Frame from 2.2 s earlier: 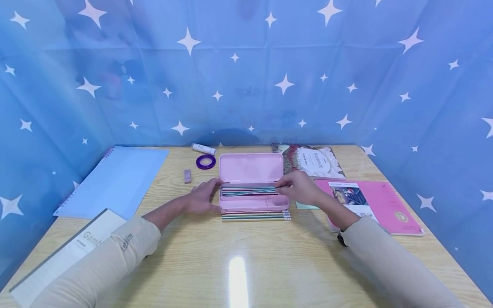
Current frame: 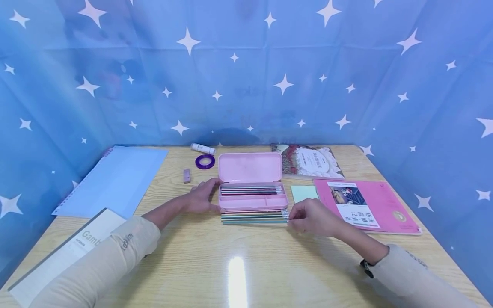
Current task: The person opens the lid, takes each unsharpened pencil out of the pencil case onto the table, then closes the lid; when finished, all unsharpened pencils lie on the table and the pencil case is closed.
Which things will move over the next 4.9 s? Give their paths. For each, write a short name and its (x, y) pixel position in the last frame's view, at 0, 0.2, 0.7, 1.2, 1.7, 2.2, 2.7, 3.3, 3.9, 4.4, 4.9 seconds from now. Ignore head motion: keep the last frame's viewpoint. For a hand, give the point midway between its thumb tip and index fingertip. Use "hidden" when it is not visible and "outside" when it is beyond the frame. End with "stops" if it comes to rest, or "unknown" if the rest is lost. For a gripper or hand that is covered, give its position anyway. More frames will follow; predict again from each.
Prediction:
right hand: (296, 225) (296, 226) (294, 223) (294, 222) (293, 216) (284, 202) (278, 200) (276, 198) (281, 193) (279, 194) (283, 196)

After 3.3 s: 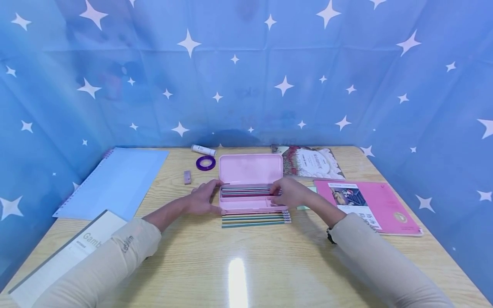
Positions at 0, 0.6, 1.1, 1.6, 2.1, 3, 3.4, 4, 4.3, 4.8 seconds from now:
red striped pencil: (251, 196) (251, 196) (252, 195) (251, 196) (251, 195) (253, 193) (260, 192) (271, 194) (270, 211) (267, 221)
right hand: (277, 199) (282, 194) (280, 196) (284, 197) (285, 198) (279, 194) (283, 191) (297, 197) (295, 210) (292, 219)

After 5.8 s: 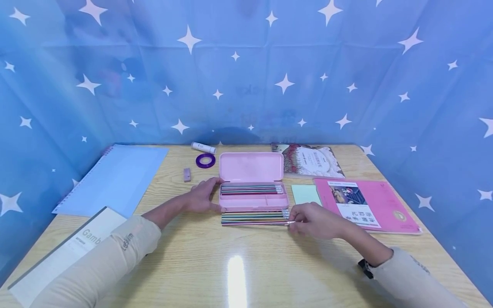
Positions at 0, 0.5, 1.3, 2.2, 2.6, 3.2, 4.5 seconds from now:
right hand: (297, 227) (297, 230) (297, 226) (289, 206) (278, 197) stops

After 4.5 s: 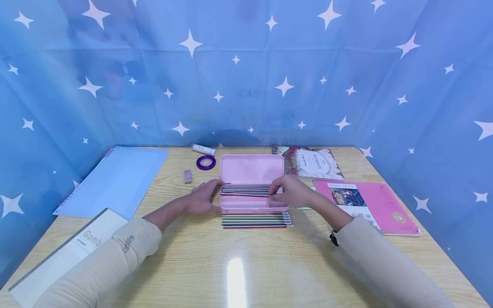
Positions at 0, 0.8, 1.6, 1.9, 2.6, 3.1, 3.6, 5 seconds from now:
red striped pencil: (251, 196) (251, 219) (256, 230) stops
right hand: (276, 199) (280, 224) (284, 233) (285, 232) (283, 223) (281, 205) (282, 196) (282, 193)

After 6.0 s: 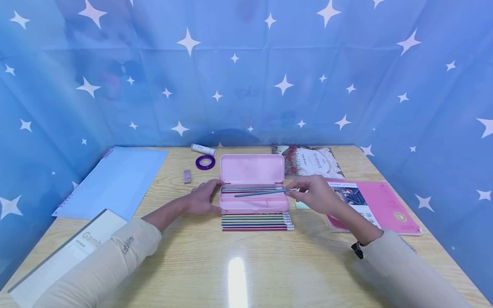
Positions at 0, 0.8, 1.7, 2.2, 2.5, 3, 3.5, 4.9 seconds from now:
blue striped pencil: (267, 192) (263, 221) (260, 233) stops
right hand: (292, 192) (294, 216) (295, 234) (298, 236) (298, 235) (299, 236) (302, 234) (300, 226)

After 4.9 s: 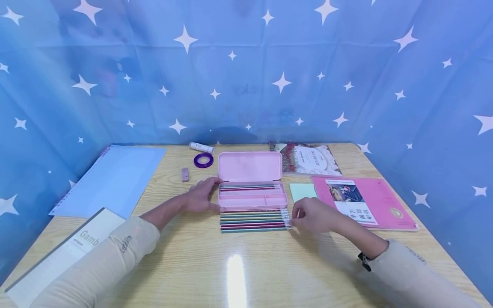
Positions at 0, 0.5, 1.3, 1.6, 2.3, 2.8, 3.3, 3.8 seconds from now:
red striped pencil: (250, 189) (250, 189) (250, 192) (250, 193) (253, 192) (259, 188) (267, 194) (265, 226)
right hand: (298, 223) (284, 202) (279, 195) (281, 197) (281, 193) (283, 185) (293, 191) (293, 220)

